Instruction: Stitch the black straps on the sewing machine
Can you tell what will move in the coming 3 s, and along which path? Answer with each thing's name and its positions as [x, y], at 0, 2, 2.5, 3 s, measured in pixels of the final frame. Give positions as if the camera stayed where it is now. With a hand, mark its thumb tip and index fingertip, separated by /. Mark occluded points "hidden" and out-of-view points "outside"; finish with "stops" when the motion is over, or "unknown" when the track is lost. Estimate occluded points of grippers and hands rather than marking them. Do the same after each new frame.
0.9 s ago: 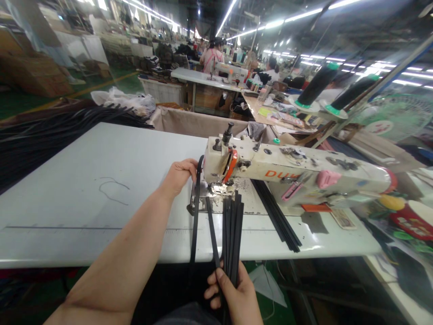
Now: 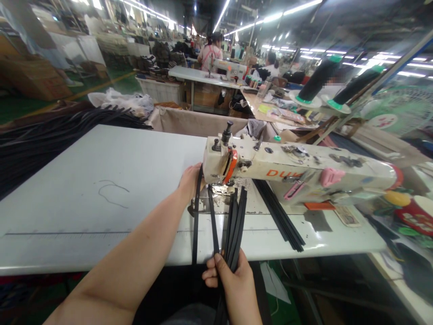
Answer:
bundle of black straps: [233, 244] [233, 255] [233, 254] [233, 248]
long black strap: [196, 212] [201, 200] [198, 203] [193, 207]
left hand: [208, 178]/[209, 177] [207, 201]/[212, 174] unknown
right hand: [214, 247]/[220, 253] [221, 273]/[219, 275] [222, 271]/[221, 271] [219, 262]/[223, 266]

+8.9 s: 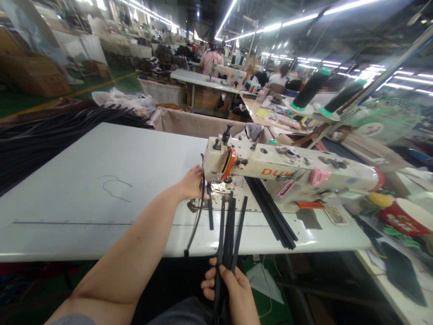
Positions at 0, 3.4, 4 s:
bundle of black straps: [227, 250] [226, 241] [225, 252]
right hand: [219, 259]/[212, 262] [215, 247]/[215, 254] [221, 261]/[213, 267]

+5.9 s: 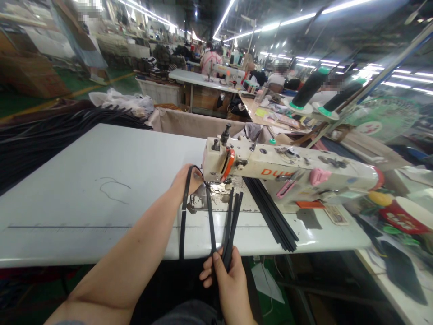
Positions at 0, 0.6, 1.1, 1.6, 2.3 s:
long black strap: [184, 208] [188, 207] [187, 206] [193, 206] [200, 206]
right hand: [215, 248]/[217, 255] [216, 244]/[217, 253] [216, 243]/[217, 253] [216, 244]/[217, 253] [223, 255]/[215, 259]

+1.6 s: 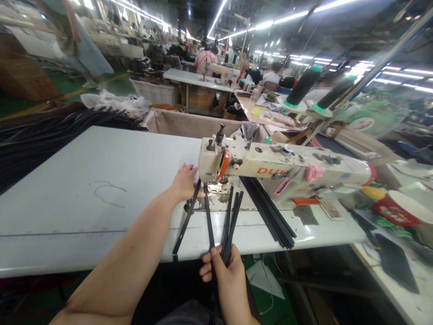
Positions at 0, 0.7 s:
bundle of black straps: [227, 239] [225, 249]
right hand: [214, 244]/[216, 253] [222, 255]/[214, 259]

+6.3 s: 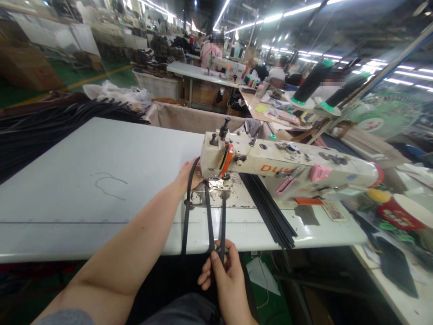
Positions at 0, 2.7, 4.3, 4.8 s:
long black strap: [187, 203] [196, 193] [183, 198] [186, 204]
left hand: [205, 174]/[208, 165] [203, 187]/[204, 167] [204, 171]/[207, 166] unknown
right hand: [213, 248]/[214, 246] [215, 254]/[210, 264] [211, 237]/[209, 229] [210, 236]/[210, 227]

